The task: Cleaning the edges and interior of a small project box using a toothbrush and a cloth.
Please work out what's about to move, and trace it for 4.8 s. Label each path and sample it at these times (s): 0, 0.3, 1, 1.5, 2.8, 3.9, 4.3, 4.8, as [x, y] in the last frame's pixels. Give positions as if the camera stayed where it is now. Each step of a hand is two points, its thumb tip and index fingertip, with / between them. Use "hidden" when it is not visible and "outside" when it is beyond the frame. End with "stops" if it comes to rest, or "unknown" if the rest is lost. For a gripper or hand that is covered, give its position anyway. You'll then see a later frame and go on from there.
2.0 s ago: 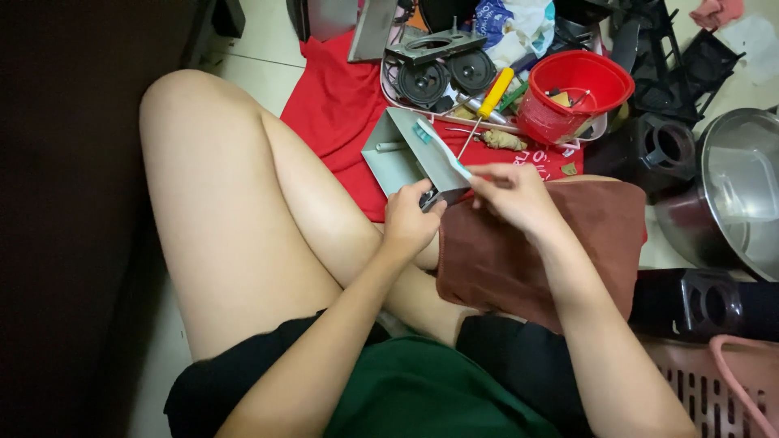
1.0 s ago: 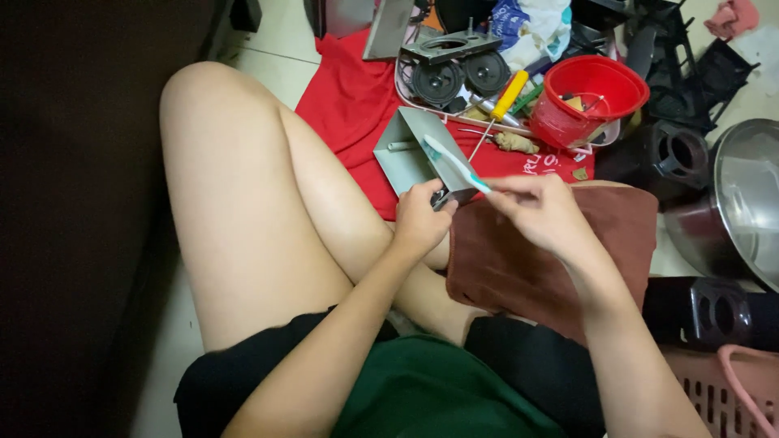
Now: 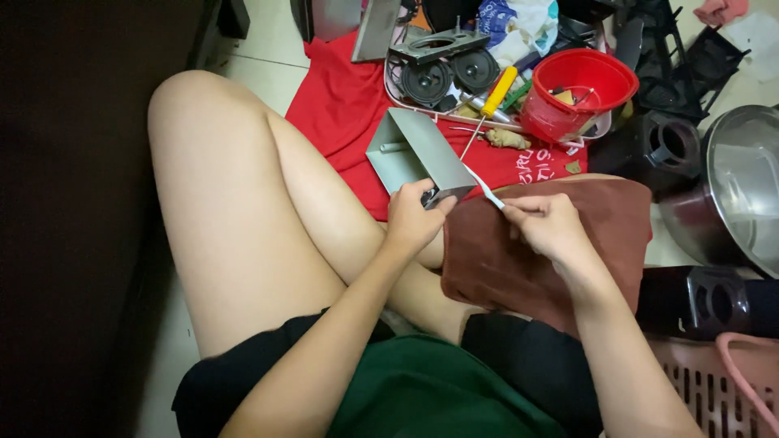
gray plastic project box: [420, 156] [421, 175] [435, 169] [448, 175] stops
white and teal toothbrush: [494, 198] [467, 165] [484, 157] [512, 176] [523, 185] [522, 190] [524, 195] [521, 197]
left hand: [456, 199]/[440, 202] [444, 162]/[438, 192] [428, 178]/[429, 172] [430, 174]/[430, 175] [436, 169]/[436, 185] stops
right hand: [507, 209]/[504, 205] [481, 171]/[475, 170] [495, 171]/[487, 162] [528, 189]/[516, 176] [531, 190]/[518, 170] [524, 196]/[511, 169] [522, 199]/[509, 176] [519, 202]/[507, 177]

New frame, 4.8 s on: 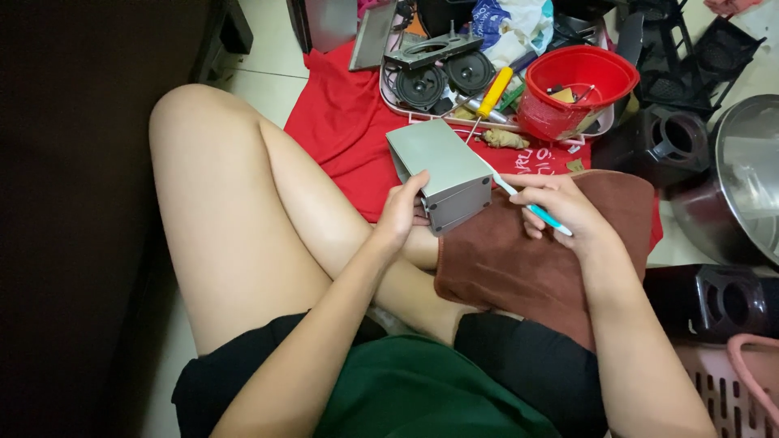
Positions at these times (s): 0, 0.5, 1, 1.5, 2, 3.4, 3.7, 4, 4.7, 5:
white and teal toothbrush: [515, 193] [516, 192] [515, 192] [521, 197] [533, 199] [524, 217] [526, 210] [523, 213] [529, 219] [534, 220]
right hand: [512, 199]/[501, 174] [515, 197]/[502, 172] [512, 198]/[500, 172] [519, 201]/[501, 175] [532, 208]/[512, 181] [527, 222]/[510, 202] [525, 200]/[505, 192] [517, 202]/[500, 192] [524, 208]/[504, 200] [529, 210]/[506, 201]

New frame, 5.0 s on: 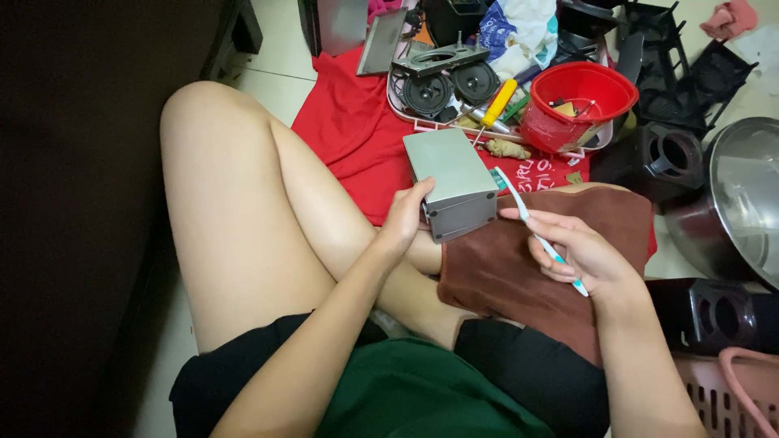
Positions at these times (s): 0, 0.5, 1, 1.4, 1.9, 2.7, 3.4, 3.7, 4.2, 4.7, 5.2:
gray plastic project box: [452, 184] [451, 183] [451, 182] [451, 182] [451, 182] [412, 153] [434, 164] stops
white and teal toothbrush: [537, 231] [536, 229] [536, 228] [534, 228] [534, 227] [509, 205] [482, 190] [490, 185] [509, 183] [490, 181] [494, 187]
left hand: [433, 175]/[438, 192] [433, 174]/[439, 191] [432, 175]/[438, 191] [433, 173]/[436, 190] [431, 175]/[438, 192] [411, 182]/[417, 176] [425, 196]/[426, 190] stops
right hand: [533, 220]/[509, 211] [534, 218]/[509, 208] [534, 219]/[511, 208] [532, 218]/[509, 208] [532, 217]/[508, 207] [505, 188]/[492, 185] [466, 182]/[469, 185] [471, 176]/[474, 182] [487, 174]/[493, 179] [470, 174]/[476, 174] [474, 181]/[482, 181]

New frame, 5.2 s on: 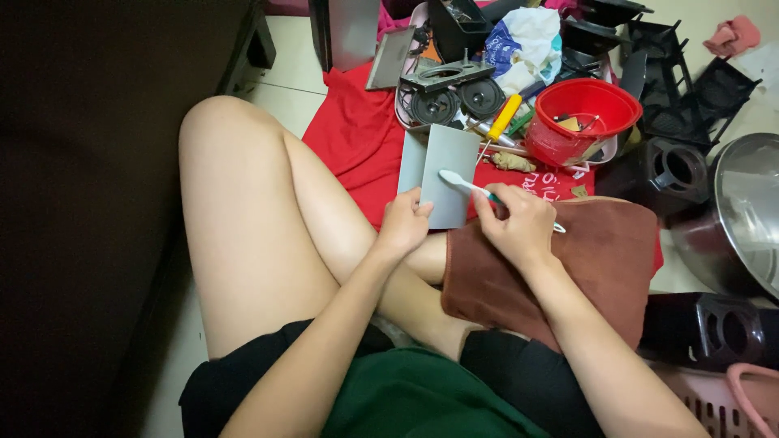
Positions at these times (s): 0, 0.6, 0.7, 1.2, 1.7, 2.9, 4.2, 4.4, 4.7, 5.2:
gray plastic project box: [439, 176] [437, 177] [439, 176] [437, 175] [436, 175] [431, 178] [486, 204] [498, 211] [493, 218] [490, 176]
white and teal toothbrush: [498, 200] [498, 196] [503, 197] [507, 191] [498, 196] [482, 115] [474, 139] stops
brown cloth: [549, 273] [549, 273] [549, 273] [549, 273] [549, 273] [549, 273] [516, 202] [531, 218] [539, 219] [475, 272]
left hand: [431, 207]/[433, 204] [429, 207]/[432, 207] [429, 206]/[432, 204] [429, 205]/[431, 203] [430, 206]/[431, 201] [435, 202]/[435, 203] [465, 182]/[468, 202] [477, 189]/[476, 224] [450, 188]/[462, 209] [436, 162]/[461, 177]
right hand: [479, 194]/[486, 193] [477, 188]/[484, 189] [483, 188]/[489, 190] [482, 186]/[489, 188] [476, 190]/[485, 188] [484, 124]/[475, 112] [473, 172]/[473, 195] [510, 133]/[505, 160] [533, 131]/[520, 140] [538, 197]/[532, 215]

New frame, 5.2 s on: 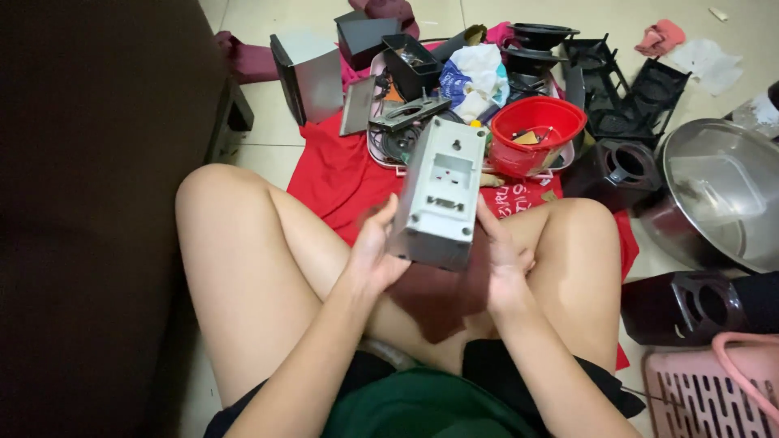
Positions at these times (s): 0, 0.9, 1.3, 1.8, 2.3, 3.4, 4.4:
gray plastic project box: [441, 192] [400, 225] [394, 230] [390, 211] [379, 224] [393, 216] [377, 217]
brown cloth: [446, 282] [452, 244] [446, 247] [465, 222] [430, 230] [491, 228] [408, 221]
left hand: [388, 188]/[414, 197] [410, 185]/[402, 209] [407, 188]/[393, 196] [368, 170]/[389, 188] [373, 180]/[385, 198] [395, 174]/[384, 194] [387, 188]/[389, 204]
right hand: [485, 205]/[489, 221] [392, 234]/[409, 193] [385, 262]/[398, 223] [477, 152]/[456, 163] [356, 231]/[376, 199] [511, 185]/[498, 171] [378, 171]/[396, 169]

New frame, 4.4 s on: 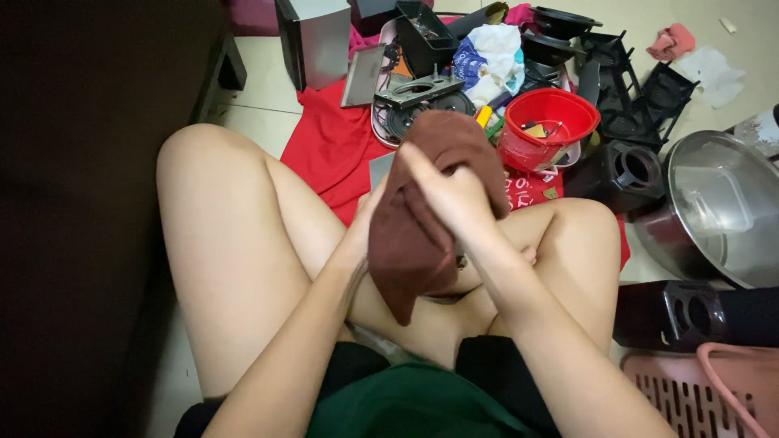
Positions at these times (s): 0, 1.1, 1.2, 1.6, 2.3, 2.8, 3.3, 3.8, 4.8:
gray plastic project box: [392, 201] [402, 202] [408, 199] [406, 215] [406, 213] [407, 212] [404, 190] [381, 166] [423, 199]
brown cloth: [428, 209] [482, 198] [433, 194] [468, 179] [410, 183] [440, 219] [427, 257] [479, 268] [592, 259]
left hand: [408, 171]/[404, 189] [365, 163]/[384, 182] [372, 163]/[395, 184] [370, 162]/[392, 187] [373, 176]/[392, 205] [385, 166]/[392, 209] [355, 163]/[379, 188] [402, 163]/[379, 177] [554, 251]/[543, 235]
right hand: [406, 153]/[421, 152] [433, 238]/[436, 238] [389, 237]/[407, 235] [425, 152]/[444, 151] [383, 211]/[395, 180] [448, 147]/[456, 149] [465, 248]/[478, 239] [554, 221]/[545, 216] [651, 291]/[649, 304]

